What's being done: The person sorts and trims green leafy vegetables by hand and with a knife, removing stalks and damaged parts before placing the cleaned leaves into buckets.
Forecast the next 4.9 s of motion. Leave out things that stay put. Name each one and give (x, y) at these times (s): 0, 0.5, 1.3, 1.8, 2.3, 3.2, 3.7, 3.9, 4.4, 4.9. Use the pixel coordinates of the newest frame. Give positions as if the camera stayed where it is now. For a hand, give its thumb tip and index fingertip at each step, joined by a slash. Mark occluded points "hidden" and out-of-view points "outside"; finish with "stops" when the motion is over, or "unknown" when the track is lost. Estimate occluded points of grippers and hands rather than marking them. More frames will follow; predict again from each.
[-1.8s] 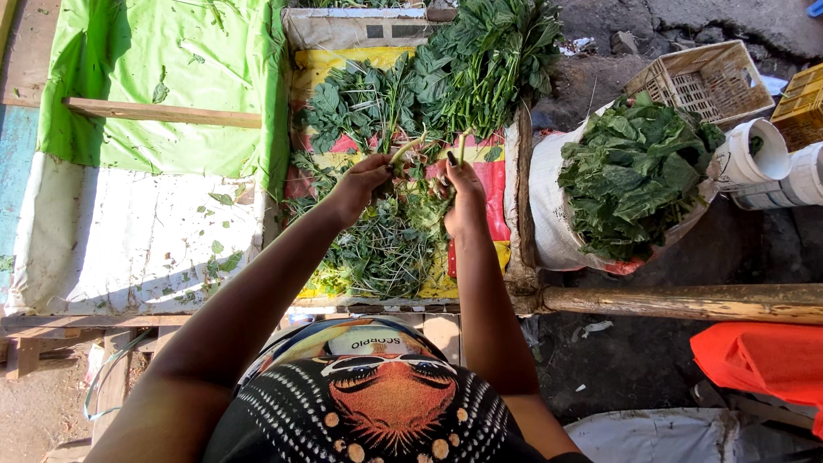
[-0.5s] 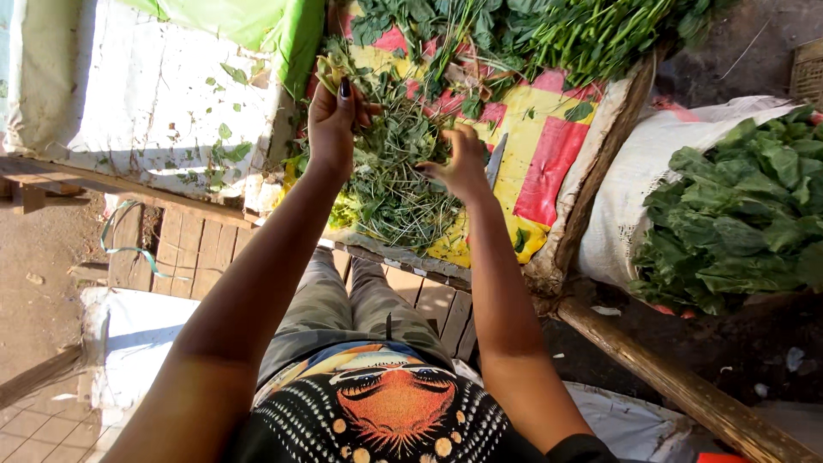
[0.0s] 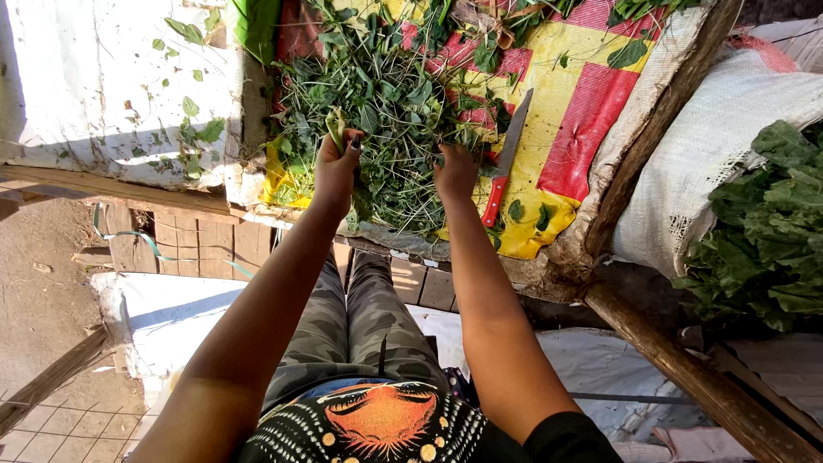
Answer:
bunch of leafy green stalks: (345, 148) (363, 161) (418, 172) (363, 150) (359, 138) (412, 137) (429, 83) (421, 57) (415, 71) (435, 42)
long thin green stem: hidden hidden (460, 102) (423, 83) outside (488, 85) (439, 218) (453, 182) (412, 192) (427, 200)
left hand: (357, 143)/(359, 137) (375, 152)/(380, 149) (427, 194)/(432, 165) (372, 169)/(376, 148) (378, 134)/(382, 106) (439, 130)/(426, 78) (470, 68)/(479, 60) (458, 54)/(472, 50) (450, 65)/(461, 39) (481, 40)/(480, 35)
right hand: (439, 164)/(442, 149) (431, 154)/(431, 145) (444, 141)/(482, 88) (585, 70)/(583, 63) (546, 101)/(552, 71) (472, 120)/(458, 110) (449, 177)/(468, 188) (459, 140)/(461, 146) (517, 82)/(514, 69) (478, 129)/(487, 144)

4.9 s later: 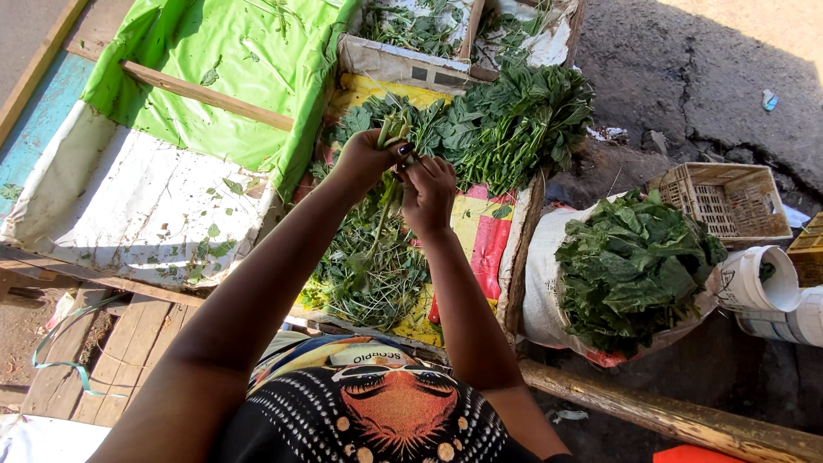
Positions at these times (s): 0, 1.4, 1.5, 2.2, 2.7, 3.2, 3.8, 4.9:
bunch of leafy green stalks: (390, 148) (368, 156) (372, 167) (379, 178) (361, 167) (370, 171) (377, 186) (392, 198)
long thin green stem: (383, 219) (401, 168) (426, 154) (400, 137) (363, 122) (388, 138) (397, 134) (395, 149)
left hand: (408, 147)/(408, 148) (389, 132)/(386, 129) (391, 156)/(386, 153) (397, 161)/(401, 167) (375, 159)/(376, 162) (393, 164)/(379, 166) (398, 180)/(389, 183) (400, 192)/(398, 186)
right hand: (407, 171)/(410, 174) (394, 207)/(396, 213) (397, 197)/(404, 211) (400, 203)/(399, 199) (385, 221)/(380, 219) (396, 201)/(398, 202) (392, 206)/(391, 205) (409, 210)/(407, 220)

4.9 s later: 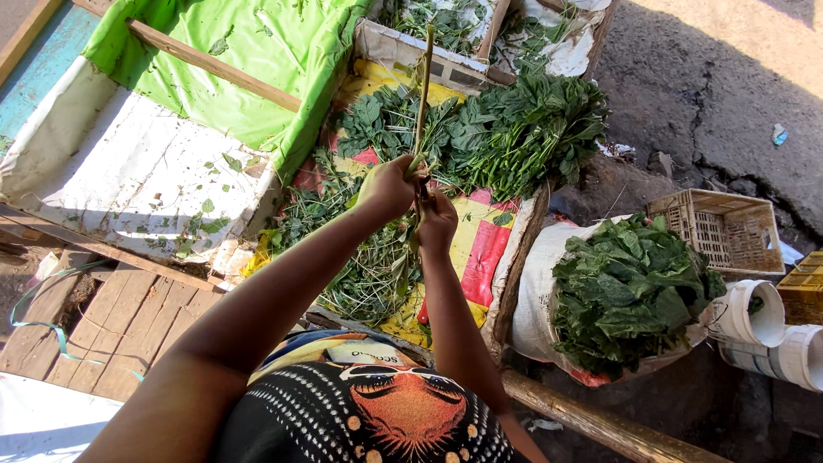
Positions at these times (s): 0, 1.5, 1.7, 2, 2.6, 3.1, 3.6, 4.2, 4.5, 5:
bunch of leafy green stalks: (411, 180) (392, 191) (390, 205) (396, 188) (383, 173) (391, 214) (429, 180) (426, 179) (409, 171) (432, 190)
long thin green stem: (420, 129) (414, 127) (412, 134) (400, 130) (387, 120) (444, 179) hidden hidden hidden hidden
left hand: (421, 175)/(419, 168) (412, 170)/(416, 173) (411, 178)/(420, 182) (410, 178)/(413, 179) (394, 173)/(396, 172) (413, 214)/(406, 218) (437, 185)/(437, 170) (434, 192)/(431, 190) (427, 174)/(423, 174) (445, 206)/(442, 196)
right hand: (426, 194)/(422, 203) (405, 197)/(412, 203) (406, 201)/(413, 208) (410, 205)/(412, 205) (378, 201)/(386, 208) (516, 141)/(511, 137) (459, 151)/(452, 157) (462, 176)/(466, 180) (484, 178)/(478, 179) (458, 191)/(457, 193)

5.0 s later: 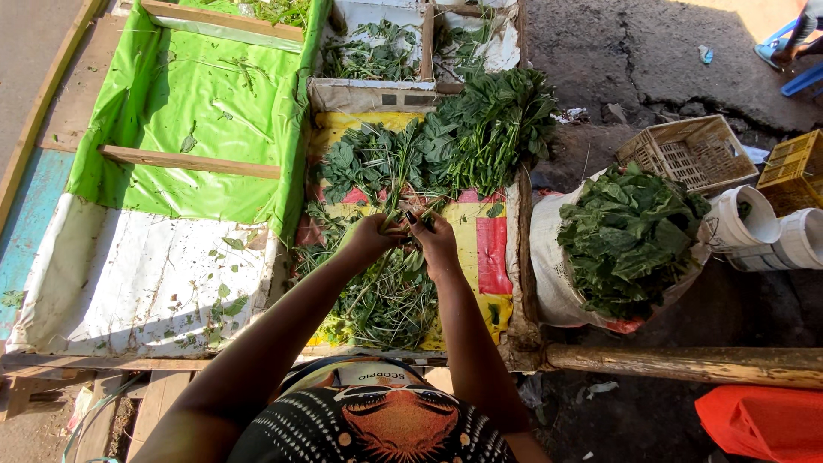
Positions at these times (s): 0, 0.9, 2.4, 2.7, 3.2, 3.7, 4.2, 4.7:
bunch of leafy green stalks: (390, 226) (388, 223) (351, 225) (333, 241) (334, 313) (312, 324) (314, 325) (321, 318)
pile of loose leaves and stem trimmings: (383, 293) (383, 293) (383, 293) (383, 293) (383, 293) (383, 293) (376, 300) (365, 301)
left hand: (406, 236)/(402, 229) (384, 211)/(393, 203) (357, 226)/(367, 209) (341, 241)/(349, 231) (344, 309)/(343, 306) (321, 328)/(321, 327) (323, 329)/(318, 330) (330, 320)/(330, 318)
right hand: (412, 219)/(412, 221) (396, 233)/(404, 220) (364, 237)/(358, 227) (332, 260)/(351, 226) (351, 311)/(357, 300) (345, 325)/(345, 300) (427, 307)/(429, 291) (361, 309)/(369, 294)

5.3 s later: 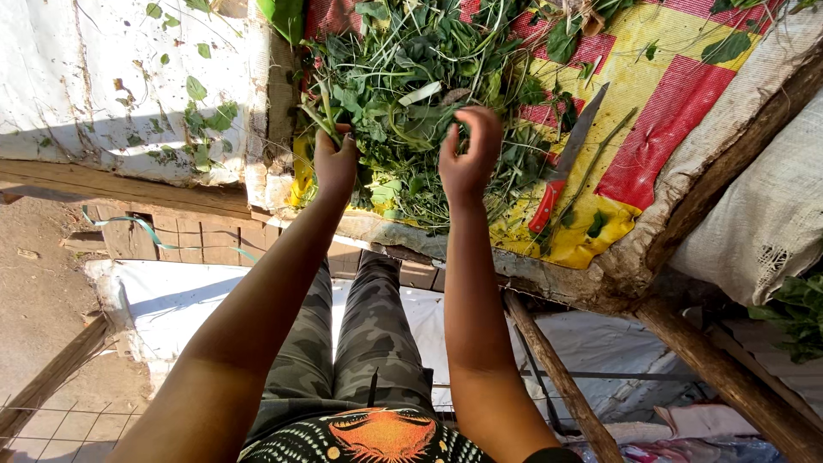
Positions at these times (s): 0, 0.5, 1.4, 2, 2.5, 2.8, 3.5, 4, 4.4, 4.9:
bunch of leafy green stalks: (332, 129) (322, 133) (313, 134) (362, 147) (464, 196) (533, 220) (532, 163) (569, 160) (563, 122) (525, 192)
left hand: (350, 139)/(346, 130) (325, 117)/(334, 112) (313, 131)/(318, 127) (383, 156)/(381, 134) (489, 203)/(485, 172) (554, 226)/(549, 180) (549, 161)/(553, 116) (613, 206)/(622, 168) (594, 163)/(595, 124) (594, 218)/(565, 172)
right hand: (450, 121)/(457, 110) (513, 122)/(522, 101) (423, 140)/(430, 122) (488, 164)/(495, 159) (574, 253)/(586, 222) (602, 257)/(610, 238) (598, 203)/(596, 195) (656, 119)/(635, 78) (627, 83)/(609, 57) (817, 35)/(805, 41)

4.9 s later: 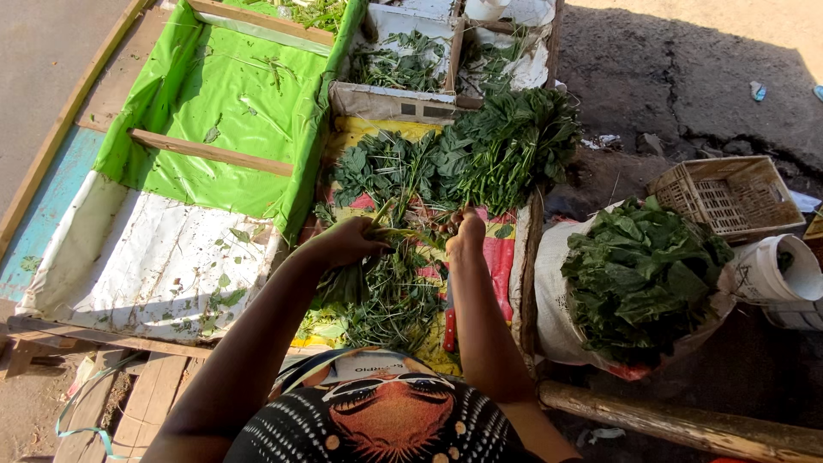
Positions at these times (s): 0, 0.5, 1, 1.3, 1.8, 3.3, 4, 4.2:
bunch of leafy green stalks: (363, 247) (372, 215) (380, 208) (384, 209) (386, 211) (393, 225) (405, 220) (406, 224)
left hand: (390, 250)/(381, 244) (391, 202)/(384, 199) (399, 199)/(393, 189) (399, 203)/(396, 190) (408, 198)/(408, 188) (415, 217)/(419, 211) (428, 200)/(421, 188) (429, 205)/(431, 196)
right hand: (468, 209)/(461, 209) (399, 222)/(399, 219) (406, 212)/(404, 212) (410, 206)/(407, 211) (423, 194)/(422, 201) (430, 200)/(431, 207) (439, 220)/(431, 225) (443, 219)/(439, 230)

